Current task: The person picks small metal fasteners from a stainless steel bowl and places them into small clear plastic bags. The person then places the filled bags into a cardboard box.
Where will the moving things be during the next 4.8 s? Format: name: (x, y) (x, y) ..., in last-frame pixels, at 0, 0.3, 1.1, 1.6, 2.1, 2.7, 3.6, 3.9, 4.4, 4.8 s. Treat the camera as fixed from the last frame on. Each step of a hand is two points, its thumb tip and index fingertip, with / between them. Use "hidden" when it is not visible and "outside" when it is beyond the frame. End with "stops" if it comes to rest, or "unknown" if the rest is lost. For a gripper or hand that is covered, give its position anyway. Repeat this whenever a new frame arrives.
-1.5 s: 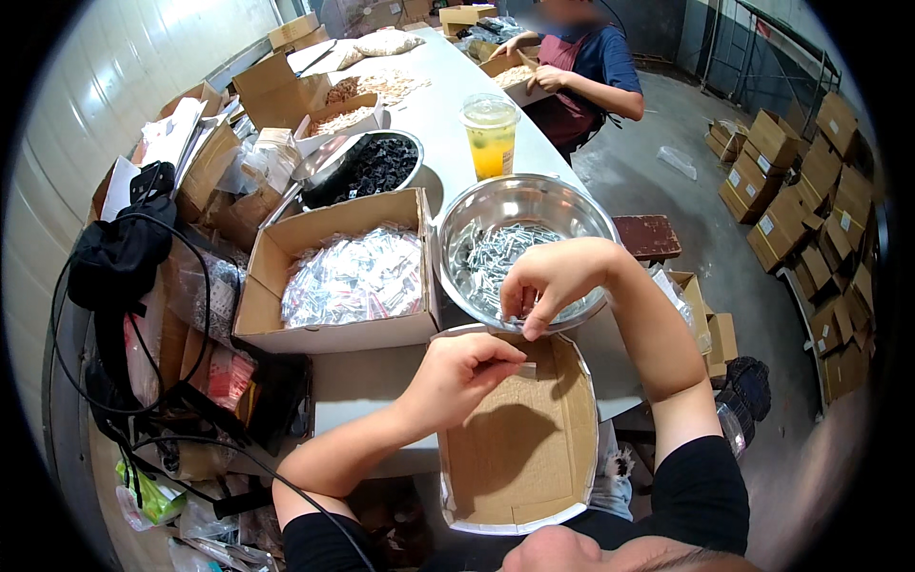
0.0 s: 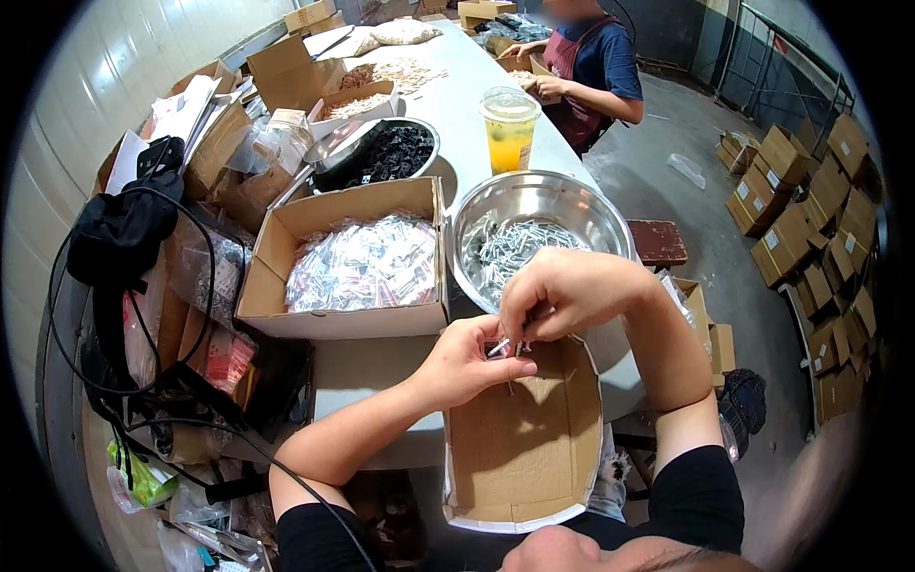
shallow cardboard tray: (523, 432) (523, 432) (523, 432) (523, 432) (523, 432) (523, 432) (538, 433) (686, 438) (748, 344) (740, 332)
small clear plastic bag: (509, 356) (504, 365) (493, 348) (498, 314) (491, 322) hidden hidden hidden hidden hidden
pinch of small metal fasteners: (502, 347) (499, 361) (501, 338) (502, 323) (494, 333) hidden hidden hidden hidden hidden
left hand: (531, 371)/(520, 356) (536, 377)/(530, 351) (508, 355)/(525, 334) (480, 299)/(482, 306) (471, 293)/(476, 306) (346, 217)/(322, 202) (465, 332)/(463, 329) (459, 337)/(457, 311) (464, 344)/(464, 332) (483, 348)/(496, 323)
right hand: (535, 341)/(518, 341) (518, 360)/(503, 351) (505, 348)/(495, 334) (502, 306)/(500, 297) (498, 305)/(500, 299) (523, 381)/(516, 373) (607, 509)/(598, 497) (712, 517)/(714, 507) (739, 445)/(747, 435) (732, 424)/(737, 414)

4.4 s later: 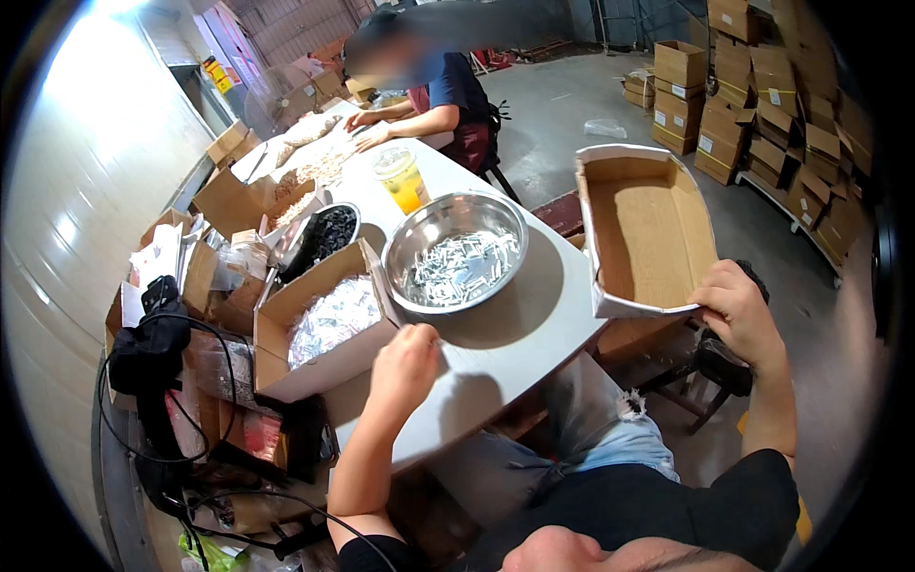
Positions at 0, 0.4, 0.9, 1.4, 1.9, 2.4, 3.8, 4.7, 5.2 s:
shallow cardboard tray: (646, 232) (642, 228) (656, 246) (663, 242) (628, 221) (695, 209) (354, 230) (275, 234) (288, 224)
stainless steel bowl of fasteners: (455, 253) (455, 253) (455, 253) (457, 247) (483, 291) (474, 274) stops
left hand: (425, 345)/(421, 336) (448, 347)/(450, 324) (447, 343)/(445, 338) (483, 304)/(468, 283) (506, 367)/(511, 351) (393, 512)/(443, 497) (362, 556)/(438, 537) (368, 554)/(423, 517) (389, 555)/(434, 508)
right hand: (704, 317)/(702, 303) (691, 305)/(687, 293) (689, 315)/(690, 302) (696, 312)/(697, 299) (686, 280)/(681, 267) (730, 262)/(729, 250) (472, 222)/(455, 211) (361, 251)/(362, 251) (333, 250)/(319, 236)

